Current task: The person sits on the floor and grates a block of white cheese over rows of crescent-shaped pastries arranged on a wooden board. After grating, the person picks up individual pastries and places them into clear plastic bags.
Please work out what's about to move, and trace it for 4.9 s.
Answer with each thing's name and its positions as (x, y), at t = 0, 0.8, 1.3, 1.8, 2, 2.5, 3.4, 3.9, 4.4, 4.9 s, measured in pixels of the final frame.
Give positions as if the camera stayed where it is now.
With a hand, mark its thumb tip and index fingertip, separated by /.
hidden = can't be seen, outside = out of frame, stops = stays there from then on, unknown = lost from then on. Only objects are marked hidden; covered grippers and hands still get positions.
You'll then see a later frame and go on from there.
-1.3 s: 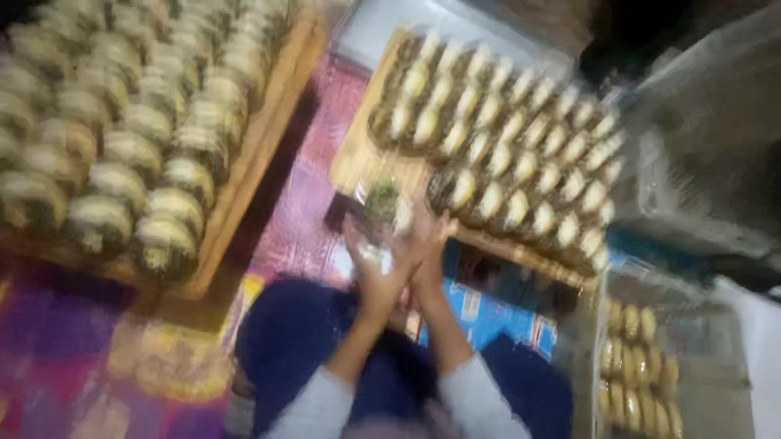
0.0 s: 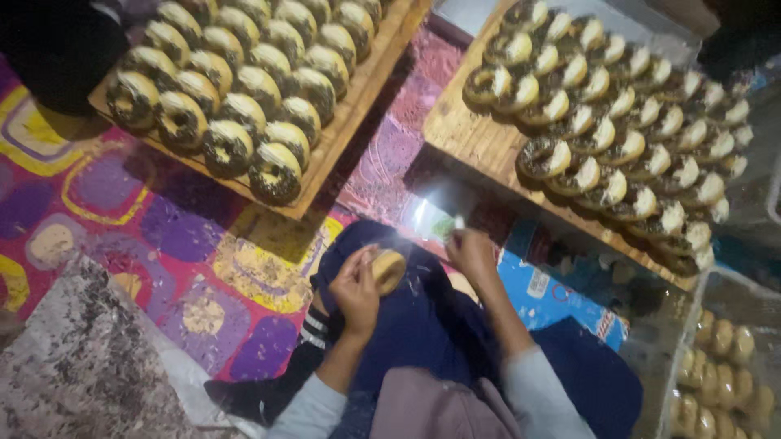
chocolate and cheese topped donut: (388, 271) (385, 260) (387, 273) (379, 311) (372, 309) (377, 306) (459, 271) (518, 276) stops
clear plastic bag with green logo: (389, 268) (388, 260) (396, 274) (387, 301) (374, 300) (382, 299) (458, 272) (518, 276) stops
clear plastic bag with green logo: hidden hidden hidden hidden hidden hidden hidden (466, 216) (490, 209) (488, 192)
left hand: (373, 257)/(377, 247) (362, 274)/(366, 279) (365, 287)/(370, 296) (351, 279)/(358, 287) (345, 270)/(351, 281) (355, 259)/(362, 273) (444, 277)/(442, 275) (471, 205)/(474, 201) (480, 201)/(483, 191) (477, 172)/(473, 161)
right hand: (429, 245)/(432, 241) (416, 256)/(418, 269) (440, 265)/(437, 273) (406, 289)/(392, 285) (414, 323)/(400, 302) (414, 322)/(411, 313) (472, 261)/(470, 255) (503, 214)/(526, 215) (497, 225)/(499, 210) (542, 195)/(582, 160)

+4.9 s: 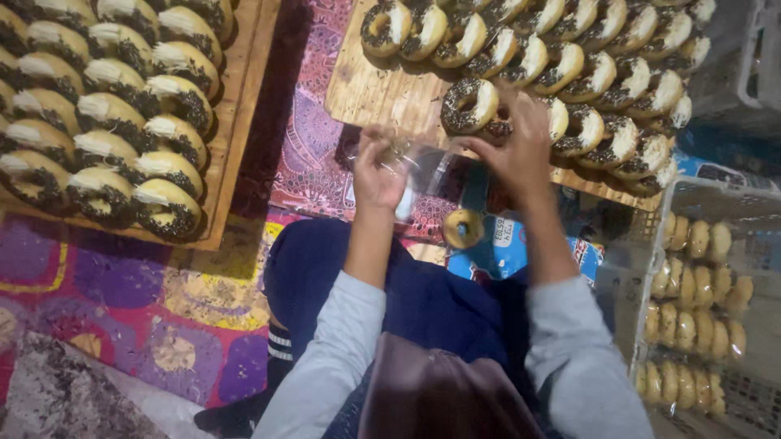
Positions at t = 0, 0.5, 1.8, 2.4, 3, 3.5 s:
chocolate and cheese topped donut: (469, 106) (450, 187) hidden (353, 290) (408, 263) (488, 256)
clear plastic bag with green logo: (405, 159) (380, 153) hidden (350, 297) (410, 265) (501, 256)
left hand: (386, 139)/(379, 128) (343, 143)/(365, 128) (317, 283)/(317, 274) (311, 272)/(328, 265) (393, 285)/(393, 288) (486, 253)/(487, 252)
right hand: (462, 149)/(498, 96) (434, 213)/(464, 164) (322, 282)/(305, 263) (362, 265)/(348, 264) (432, 260)/(431, 256) (501, 263)/(503, 251)

